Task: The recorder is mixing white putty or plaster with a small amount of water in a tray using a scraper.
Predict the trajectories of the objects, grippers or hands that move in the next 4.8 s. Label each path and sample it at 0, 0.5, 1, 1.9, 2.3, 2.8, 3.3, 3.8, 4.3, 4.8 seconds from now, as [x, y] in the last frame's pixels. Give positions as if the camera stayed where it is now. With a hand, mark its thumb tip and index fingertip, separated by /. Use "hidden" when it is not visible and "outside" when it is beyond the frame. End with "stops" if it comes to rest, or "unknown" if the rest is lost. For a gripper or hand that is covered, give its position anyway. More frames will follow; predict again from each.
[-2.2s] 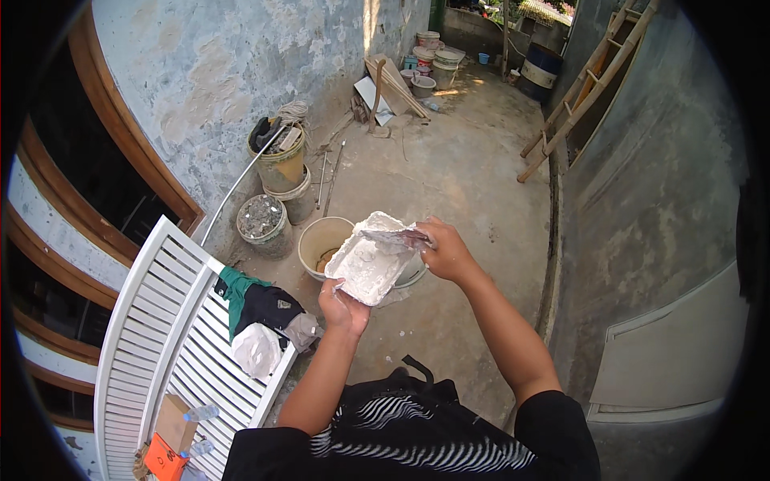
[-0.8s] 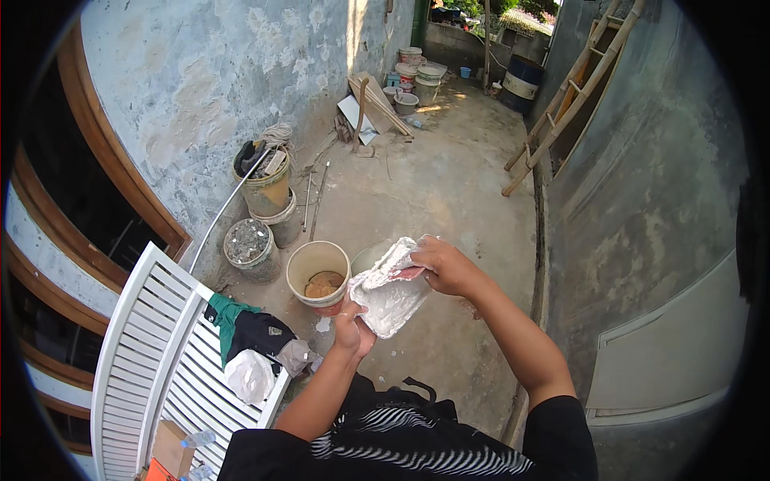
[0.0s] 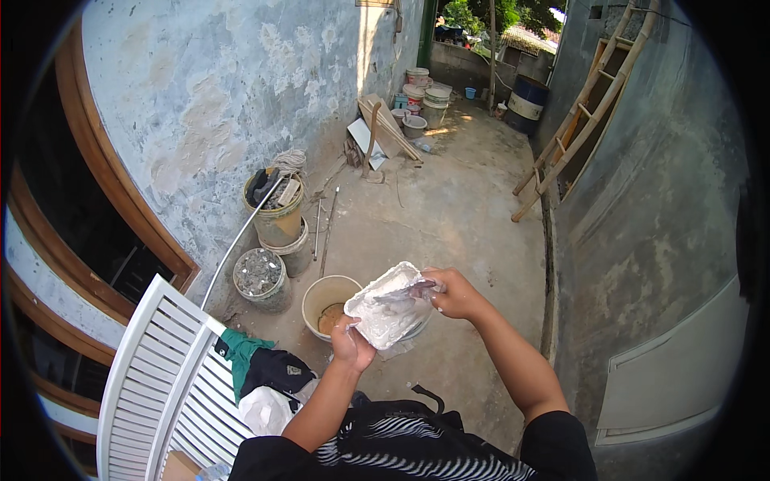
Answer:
rectangular plastic tray of white putty: [389, 308] [358, 288] [387, 279] [525, 214] [512, 180] [479, 142] [452, 120] [421, 117] [394, 110] [373, 114]
red putty-covered scraper: [410, 292] [388, 281] [416, 292] [546, 206] [526, 177] [487, 136] [456, 105] [426, 107] [389, 95] [370, 107]
left hand: [356, 318]/[372, 294] [329, 305]/[344, 281] [350, 289]/[370, 271] [515, 220]/[513, 210] [503, 185]/[499, 178] [474, 146]/[469, 142] [452, 124]/[442, 122] [421, 120]/[412, 119] [391, 111]/[384, 111] [366, 118]/[363, 116]
right hand: [425, 295]/[414, 292] [411, 292]/[397, 279] [436, 303]/[425, 290] [555, 216]/[550, 205] [537, 183]/[532, 177] [497, 142]/[494, 134] [463, 109]/[459, 105] [434, 109]/[428, 105] [398, 98]/[393, 93] [380, 107]/[371, 103]

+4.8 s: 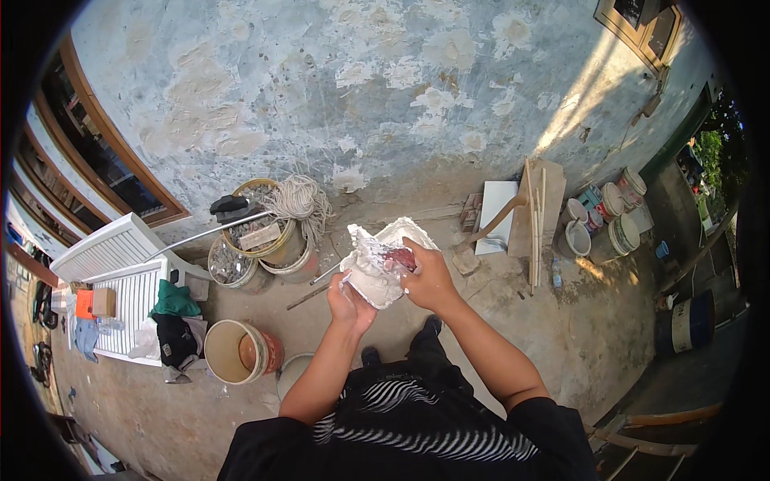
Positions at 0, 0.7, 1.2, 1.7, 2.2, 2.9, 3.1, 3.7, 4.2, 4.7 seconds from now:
rectangular plastic tray of white putty: [385, 265] [389, 205] [416, 185] [425, 175] [445, 174] [440, 167] [443, 170] [445, 162] stops
red putty-covered scraper: [383, 253] [409, 186] [421, 190] [454, 154] [450, 148] [469, 147] [472, 146] [475, 140] stops
left hand: [347, 269]/[369, 250] [359, 215]/[372, 199] [387, 197]/[397, 184] [403, 182]/[412, 171] [425, 181]/[431, 171] [425, 180]/[421, 167] [427, 182]/[425, 168] [432, 177]/[430, 163] [428, 172]/[431, 162] [425, 170]/[433, 160]
right hand: [400, 270]/[399, 241] [423, 196]/[416, 179] [439, 194]/[430, 182] [459, 160]/[457, 155] [464, 162]/[465, 156] [476, 153]/[479, 147] [480, 154]/[482, 148] [482, 145]/[484, 141] [481, 141]/[484, 140] [481, 137]/[481, 135]

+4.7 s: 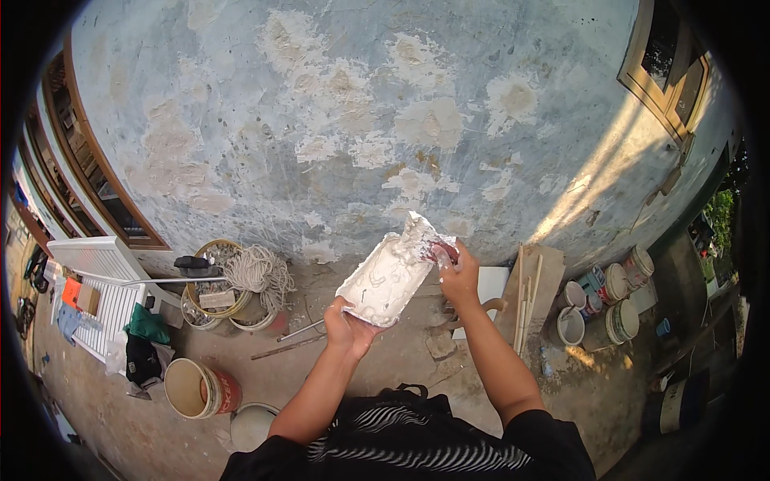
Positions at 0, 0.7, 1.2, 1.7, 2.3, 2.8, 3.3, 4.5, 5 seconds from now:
rectangular plastic tray of white putty: [385, 279] [393, 281] [391, 281] [403, 283] [415, 272] [408, 261] [396, 239] [366, 229] [363, 223]
red putty-covered scraper: [427, 244] [434, 243] [427, 242] [435, 242] [445, 237] [424, 222] [420, 210] [393, 217] [408, 200]
left hand: [350, 293]/[372, 273] [357, 293]/[378, 273] [353, 291]/[377, 274] [365, 294]/[386, 275] [379, 268]/[403, 260] [374, 243]/[402, 243] [365, 226]/[394, 227] [342, 232]/[365, 222] [334, 230]/[358, 217]
right hand: [438, 249]/[440, 245] [442, 250]/[443, 246] [435, 247]/[437, 242] [444, 245]/[443, 239] [458, 240]/[459, 232] [433, 226]/[434, 219] [429, 216]/[432, 210] [402, 222]/[411, 218] [412, 204]/[427, 201]

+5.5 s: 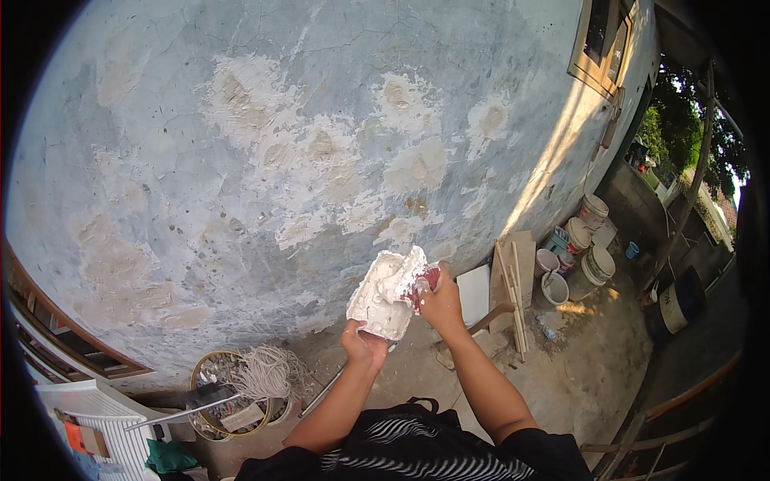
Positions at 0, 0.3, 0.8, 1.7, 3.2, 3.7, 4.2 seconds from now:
rectangular plastic tray of white putty: [381, 297] [375, 293] [372, 290] [372, 284] [375, 293] [373, 291] [383, 288]
red putty-covered scraper: [413, 278] [407, 288] [415, 257] [409, 299] [425, 304] [423, 303] [443, 253]
left hand: [362, 319]/[370, 292] [354, 312]/[362, 290] [342, 310]/[358, 282] [337, 292]/[358, 270] [338, 300]/[359, 279] [338, 301]/[358, 280] [357, 305]/[366, 281]
right hand: [422, 283]/[434, 265] [409, 288]/[417, 271] [421, 270]/[425, 258] [429, 311]/[416, 303] [453, 312]/[438, 307] [452, 313]/[438, 306] [450, 254]/[447, 253]

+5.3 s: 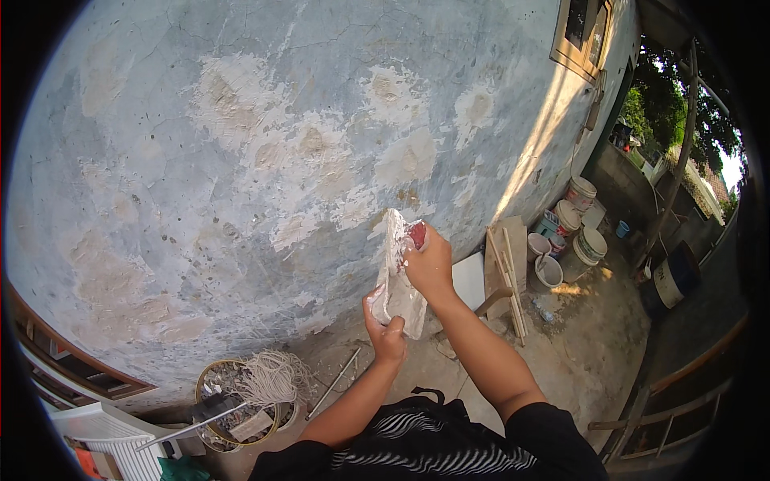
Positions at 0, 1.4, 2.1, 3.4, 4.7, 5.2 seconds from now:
rectangular plastic tray of white putty: [397, 286] [374, 282] [368, 295] [458, 325] hidden [505, 290]
red putty-covered scraper: [405, 238] [430, 234] [401, 266] [480, 299] [534, 303] [553, 280]
left hand: [399, 321]/[381, 289] [350, 306]/[355, 281] [343, 316]/[350, 293] [442, 336]/[444, 317] unknown
right hand: [408, 241]/[412, 237] [439, 235]/[438, 230] [405, 282]/[407, 270] [492, 312]/[490, 304] [545, 310]/[542, 309] [558, 289]/[554, 283]

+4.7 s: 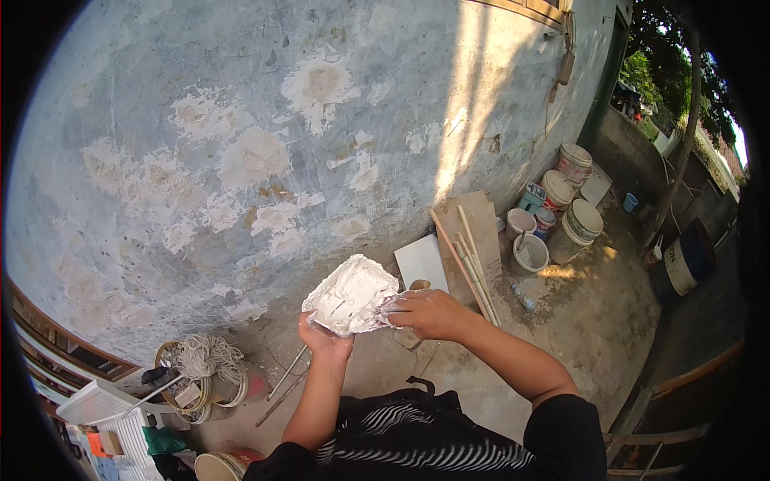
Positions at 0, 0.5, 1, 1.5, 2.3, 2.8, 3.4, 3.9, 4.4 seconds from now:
rectangular plastic tray of white putty: hidden [351, 292] [353, 290] [357, 289] [359, 279] [353, 278] [331, 269] [317, 274] [305, 279]
red putty-covered scraper: [385, 311] [410, 284] [426, 250] [429, 242] [393, 273] [444, 246] [413, 254] [396, 265] hidden
right hand: [407, 322]/[393, 320] [421, 297]/[411, 288] [430, 260]/[429, 252] [436, 251]/[434, 243] [422, 293]/[408, 285] [446, 262]/[441, 254] [429, 256]/[428, 245] [408, 266]/[403, 260] unknown

